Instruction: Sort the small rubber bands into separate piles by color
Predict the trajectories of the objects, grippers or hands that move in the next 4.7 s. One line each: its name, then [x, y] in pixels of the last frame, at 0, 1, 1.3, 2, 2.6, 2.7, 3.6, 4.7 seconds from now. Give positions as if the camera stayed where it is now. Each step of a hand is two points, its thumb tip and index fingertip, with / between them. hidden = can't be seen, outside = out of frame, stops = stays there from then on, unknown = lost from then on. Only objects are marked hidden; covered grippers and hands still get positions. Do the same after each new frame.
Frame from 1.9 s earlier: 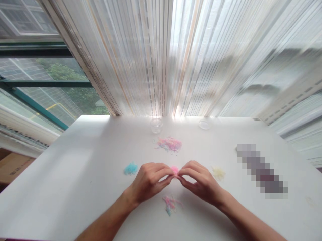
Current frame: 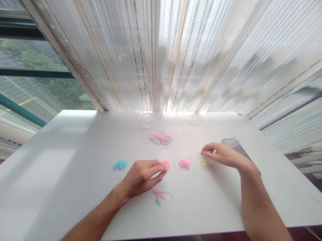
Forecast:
left hand: [163, 171]/[167, 173] [155, 186]/[162, 189] [153, 190]/[156, 193] [154, 191]/[154, 194] [154, 197]/[154, 196] [153, 195]/[154, 197] [157, 188]/[161, 185] [160, 184]/[162, 186]
right hand: [203, 153]/[203, 157] [182, 163]/[183, 167] [167, 199]/[171, 195] [168, 193]/[168, 194] [171, 193]/[168, 196] [171, 191]/[169, 194] [170, 188]/[170, 191] [167, 182]/[168, 185]

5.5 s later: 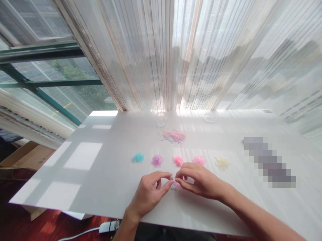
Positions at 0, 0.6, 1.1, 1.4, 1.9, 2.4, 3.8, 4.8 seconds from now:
blue rubber band: hidden hidden hidden hidden [173, 181] [143, 162] hidden hidden
left hand: [170, 181]/[172, 178] [169, 181]/[171, 181] [170, 182]/[171, 184] [169, 182]/[172, 183] [170, 182]/[172, 183] [142, 165]/[143, 165] [171, 186]/[175, 185] [171, 186]/[174, 183]
right hand: [178, 179]/[178, 183] [176, 181]/[176, 182] [178, 182]/[178, 184] [177, 182]/[178, 182] [177, 181]/[178, 183] [184, 173]/[182, 177] [186, 184]/[188, 188] [182, 184]/[182, 186]

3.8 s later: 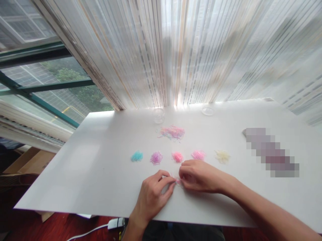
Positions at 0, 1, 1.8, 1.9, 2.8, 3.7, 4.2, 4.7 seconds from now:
left hand: [171, 183]/[175, 182] [171, 183]/[174, 180] [168, 180]/[171, 179] [168, 180]/[172, 178] [168, 181]/[171, 176] [167, 180]/[170, 180] [169, 181]/[171, 181] [168, 181]/[171, 179]
right hand: [186, 180]/[188, 184] [181, 181]/[181, 183] [182, 174]/[184, 179] [182, 174]/[184, 179] [178, 177]/[178, 181] [175, 188]/[173, 177] [174, 179]/[174, 181] [174, 179]/[174, 181]

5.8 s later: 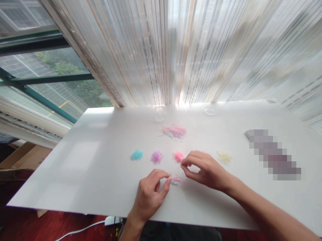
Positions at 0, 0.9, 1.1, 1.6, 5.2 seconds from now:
pink rubber band: [181, 165] [182, 157] [182, 157] [183, 158] [186, 155]
right hand: [184, 165]/[183, 170] [185, 157]/[184, 160] [185, 157]/[185, 159] [185, 157]/[185, 160] [189, 154]/[189, 160]

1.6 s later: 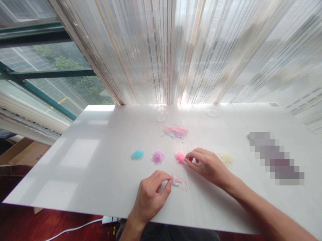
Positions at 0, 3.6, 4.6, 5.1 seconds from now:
right hand: [187, 158]/[187, 161] [191, 156]/[191, 161] [188, 182]/[193, 186] [184, 184]/[183, 184]

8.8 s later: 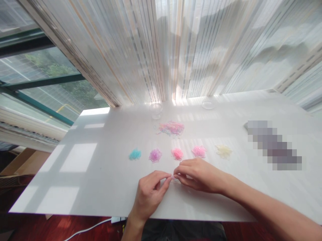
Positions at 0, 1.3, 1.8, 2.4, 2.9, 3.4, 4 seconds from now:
blue rubber band: [172, 177] [133, 159] hidden hidden hidden hidden hidden
left hand: [169, 179]/[172, 178] [130, 161]/[130, 160] [158, 177]/[160, 173] [169, 178]/[173, 178] [167, 178]/[172, 176] [169, 179]/[172, 176] [169, 174]/[171, 173]
right hand: [178, 176]/[177, 179] [181, 171]/[182, 177] [184, 175]/[183, 178] [178, 178]/[178, 179] [179, 177]/[180, 180] [182, 171]/[183, 175] [179, 171]/[179, 174]

